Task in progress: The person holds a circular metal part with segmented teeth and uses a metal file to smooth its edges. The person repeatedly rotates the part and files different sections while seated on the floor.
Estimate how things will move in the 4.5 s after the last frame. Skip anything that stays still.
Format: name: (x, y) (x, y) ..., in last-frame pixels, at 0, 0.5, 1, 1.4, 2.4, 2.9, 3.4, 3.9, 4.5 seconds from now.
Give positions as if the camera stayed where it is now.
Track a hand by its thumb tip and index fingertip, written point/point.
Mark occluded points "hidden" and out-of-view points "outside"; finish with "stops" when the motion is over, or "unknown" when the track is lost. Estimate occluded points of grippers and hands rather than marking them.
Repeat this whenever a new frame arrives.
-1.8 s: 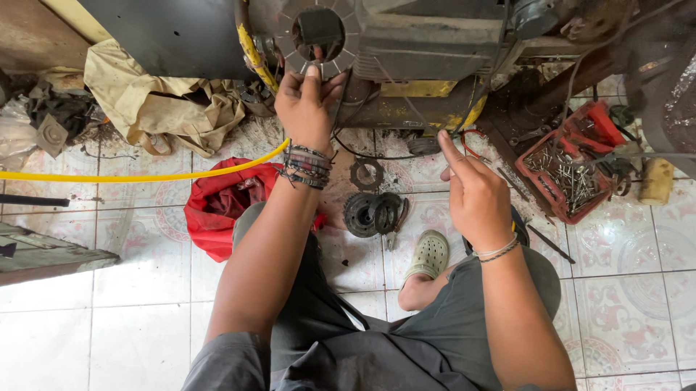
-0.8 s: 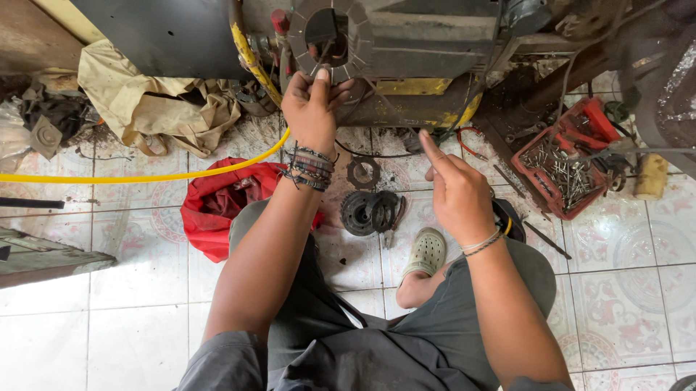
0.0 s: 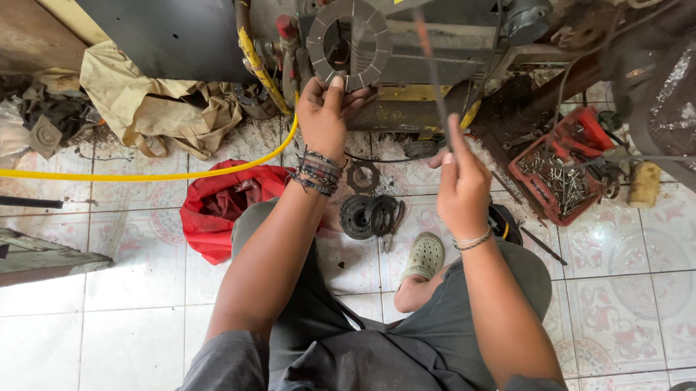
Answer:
segmented clutch friction ring: (349, 46) (419, 75) (442, 103) (442, 113) (438, 112) (397, 71) stops
hacksaw blade with orange tip: (439, 98) (524, 109) (532, 105) (531, 108) (500, 129) (444, 115) (421, 100) (420, 111) (414, 110)
left hand: (340, 78)/(344, 84) (390, 103)/(396, 100) (412, 125)/(420, 124) (410, 127)/(420, 126) (426, 142)/(432, 142) (393, 108)/(402, 108) stops
right hand: (455, 154)/(455, 119) (466, 140)/(460, 125) (488, 128)/(470, 142) (478, 133)/(469, 136) (468, 135)/(461, 144) (454, 146)/(424, 149) (442, 150)/(437, 116) (425, 157)/(429, 118) (434, 169)/(421, 126)

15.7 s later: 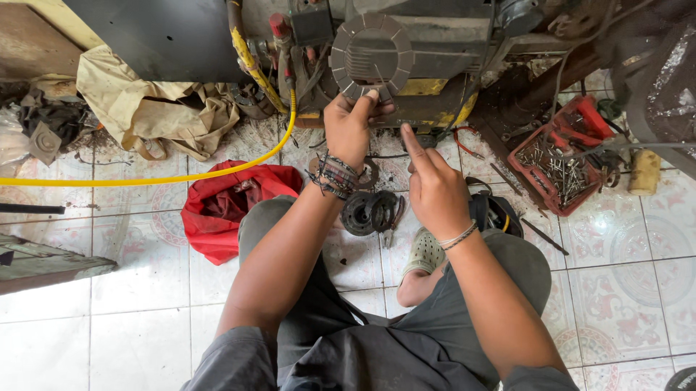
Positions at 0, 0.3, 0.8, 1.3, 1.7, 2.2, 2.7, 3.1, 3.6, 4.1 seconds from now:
segmented clutch friction ring: (372, 58) (372, 58) (377, 62) (397, 61) (439, 98) (419, 84) (401, 73) (399, 70) (401, 69) (413, 80)
hacksaw blade with orange tip: (398, 111) (398, 112) (398, 111) (474, 129) (486, 127) (476, 132) (420, 129) (418, 131) (419, 132) (425, 124)
left hand: (375, 95)/(381, 96) (376, 94)/(383, 95) (377, 97)/(384, 99) (396, 98)/(403, 98) (422, 132)/(429, 128) (396, 104)/(411, 106) (379, 96)/(393, 96) (378, 93)/(393, 94) (380, 95)/(391, 95) (390, 102)/(403, 103)
right hand: (423, 166)/(404, 126) (426, 166)/(405, 127) (426, 164)/(406, 126) (462, 142)/(479, 110) (468, 131)/(456, 143) (475, 136)/(445, 131) (432, 152)/(407, 150) (432, 152)/(406, 150) (426, 153)/(406, 152) (435, 147)/(414, 149)

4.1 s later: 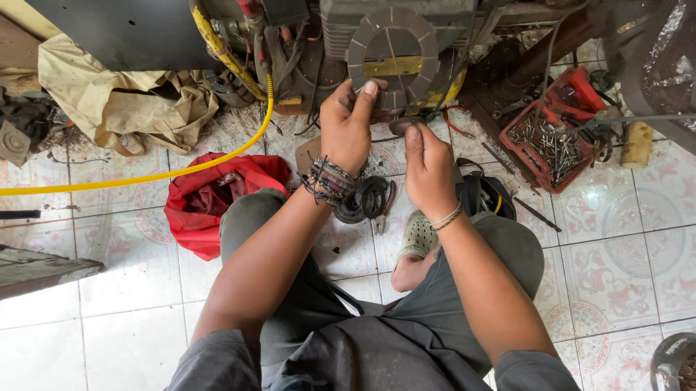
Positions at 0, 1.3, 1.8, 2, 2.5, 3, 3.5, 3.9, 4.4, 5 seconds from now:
segmented clutch friction ring: (393, 58) (372, 48) (371, 46) (386, 55) (388, 58) (387, 57) (391, 61) (383, 55) (386, 53) (402, 65)
hacksaw blade with orange tip: (408, 106) (397, 117) (397, 116) (400, 106) (402, 108) (401, 107) (405, 106) (401, 113) (403, 111) (412, 104)
left hand: (370, 84)/(383, 84) (351, 74)/(366, 74) (351, 74)/(366, 74) (362, 82)/(376, 81) (366, 83)/(379, 84) (364, 83)/(379, 85) (366, 85)/(382, 87) (357, 82)/(371, 83) (360, 83)/(376, 83) (374, 91)/(388, 93)
right hand: (420, 130)/(398, 133) (410, 136)/(389, 140) (409, 135)/(388, 145) (412, 129)/(391, 141) (413, 128)/(389, 133) (414, 130)/(391, 139) (417, 129)/(396, 142) (413, 136)/(390, 144) (413, 136)/(393, 143) (419, 127)/(404, 142)

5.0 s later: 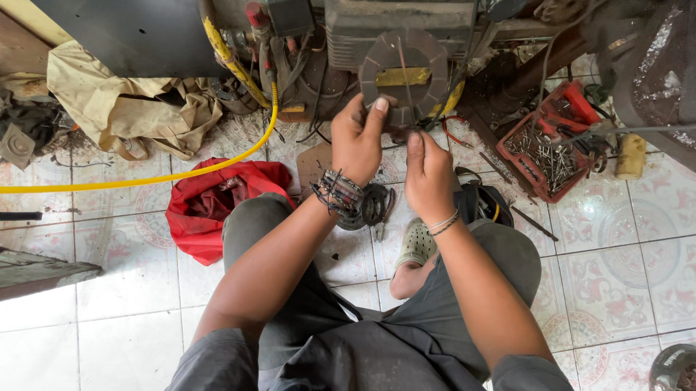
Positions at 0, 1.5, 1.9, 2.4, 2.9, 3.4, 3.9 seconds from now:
segmented clutch friction ring: (403, 76) (406, 81) (375, 55) (384, 53) (361, 49) (336, 37) (338, 38)
hacksaw blade with orange tip: (412, 113) (412, 118) (461, 115) (431, 109) (422, 117) (386, 117) (385, 117)
left hand: (377, 100)/(390, 102) (380, 102)/(391, 105) (355, 79)/(369, 81) (357, 82)/(368, 75) (347, 73)/(359, 77) (326, 63)/(338, 64) (328, 64)/(338, 68)
right hand: (419, 135)/(404, 149) (420, 138)/(407, 155) (456, 140)/(429, 125) (442, 135)/(425, 120) (425, 151)/(435, 107) (408, 173)/(396, 131) (409, 173)/(395, 130)

